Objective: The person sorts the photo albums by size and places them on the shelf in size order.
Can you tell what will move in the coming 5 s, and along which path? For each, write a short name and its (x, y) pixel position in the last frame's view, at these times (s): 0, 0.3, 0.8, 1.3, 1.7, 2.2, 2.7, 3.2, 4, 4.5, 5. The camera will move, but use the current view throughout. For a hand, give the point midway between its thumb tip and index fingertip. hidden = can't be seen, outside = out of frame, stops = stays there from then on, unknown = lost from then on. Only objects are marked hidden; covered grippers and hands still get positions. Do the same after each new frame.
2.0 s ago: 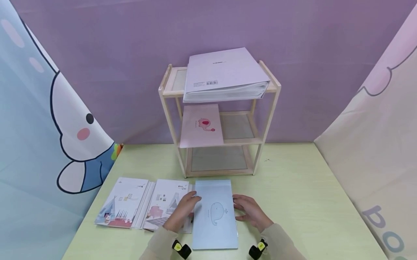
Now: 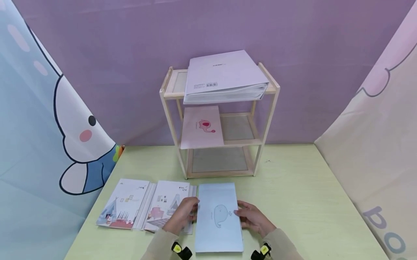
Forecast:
light blue whale photo album: (219, 216) (219, 216) (220, 214) (222, 212) (223, 211) (225, 210) (226, 207) (227, 206) (229, 205) (231, 203) (233, 200)
left hand: (199, 203) (200, 202) (201, 201) (203, 201) (203, 200) (203, 197) (202, 194) (203, 192) (203, 190) (204, 188) (205, 184)
right hand: (233, 207) (234, 208) (234, 207) (237, 205) (238, 204) (241, 201) (243, 198) (245, 197) (249, 195) (251, 192) (254, 189)

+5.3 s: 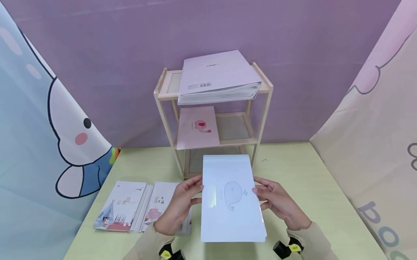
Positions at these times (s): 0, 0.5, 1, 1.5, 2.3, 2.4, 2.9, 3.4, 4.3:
light blue whale photo album: (231, 196) (230, 189) (229, 180) (226, 169) (226, 155) (225, 154) (227, 147) (225, 142) (228, 135)
left hand: (201, 181) (200, 175) (199, 169) (197, 159) (198, 146) (199, 145) (201, 139) (200, 133) (203, 127)
right hand: (252, 184) (251, 179) (250, 169) (247, 159) (245, 147) (245, 146) (247, 141) (245, 136) (245, 131)

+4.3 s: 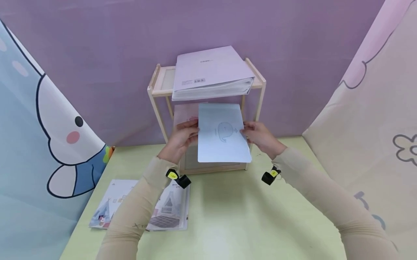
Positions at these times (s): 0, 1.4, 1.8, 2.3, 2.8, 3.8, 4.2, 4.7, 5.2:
light blue whale photo album: (222, 131) (222, 125) (223, 124) (224, 120) stops
left hand: (198, 124) (200, 118) (202, 119) (205, 117) (209, 116) (210, 119) (207, 119) (209, 119) (202, 126)
right hand: (240, 127) (233, 121) (232, 119) (232, 116) (233, 111) (234, 118) (234, 119) (232, 119) (233, 125)

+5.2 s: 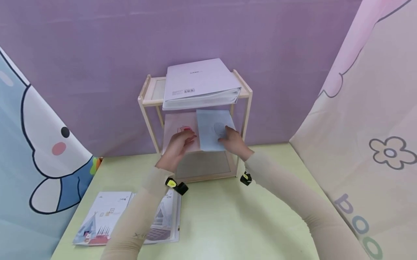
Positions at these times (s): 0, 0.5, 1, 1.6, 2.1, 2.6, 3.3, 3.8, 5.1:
stack of small white albums with tent and pink sofa cover: (164, 217) (164, 217) (164, 217) (164, 217) (164, 217) (164, 217) (164, 217) (164, 217) (163, 205)
left hand: (192, 133) (178, 147) (168, 157) (159, 176) (152, 187) (143, 192) (134, 195) (139, 200) (139, 203)
right hand: (222, 132) (227, 144) (231, 160) (220, 188) (211, 202) (201, 206) (189, 208) (183, 208) (174, 210)

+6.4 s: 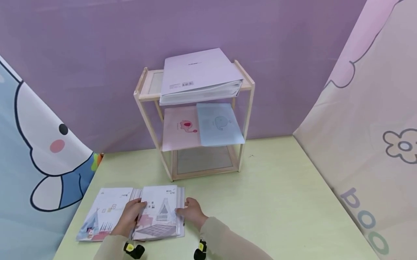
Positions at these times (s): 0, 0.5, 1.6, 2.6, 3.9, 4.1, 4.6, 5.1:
stack of small white albums with tent and pink sofa cover: (160, 211) (160, 212) (160, 212) (172, 208) (185, 198) (185, 197) (187, 195) (189, 189)
left hand: (143, 202) (143, 202) (142, 203) (153, 200) (165, 190) (165, 189) (167, 188) (170, 183)
right hand: (180, 205) (179, 214) (180, 210) (191, 205) (204, 195) (205, 194) (206, 191) (208, 187)

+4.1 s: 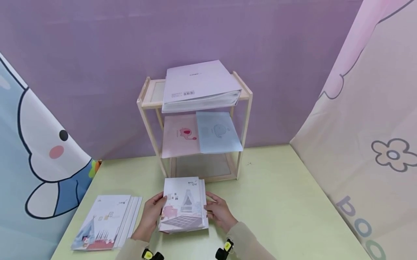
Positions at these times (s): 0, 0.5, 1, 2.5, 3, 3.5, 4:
stack of small white albums with tent and pink sofa cover: (184, 203) (185, 201) (188, 195) (194, 177) (195, 173) (194, 169) (194, 168)
left hand: (164, 196) (166, 194) (169, 190) (176, 171) (177, 167) (179, 164) (179, 159)
right hand: (203, 200) (204, 198) (206, 193) (211, 177) (211, 173) (209, 169) (208, 169)

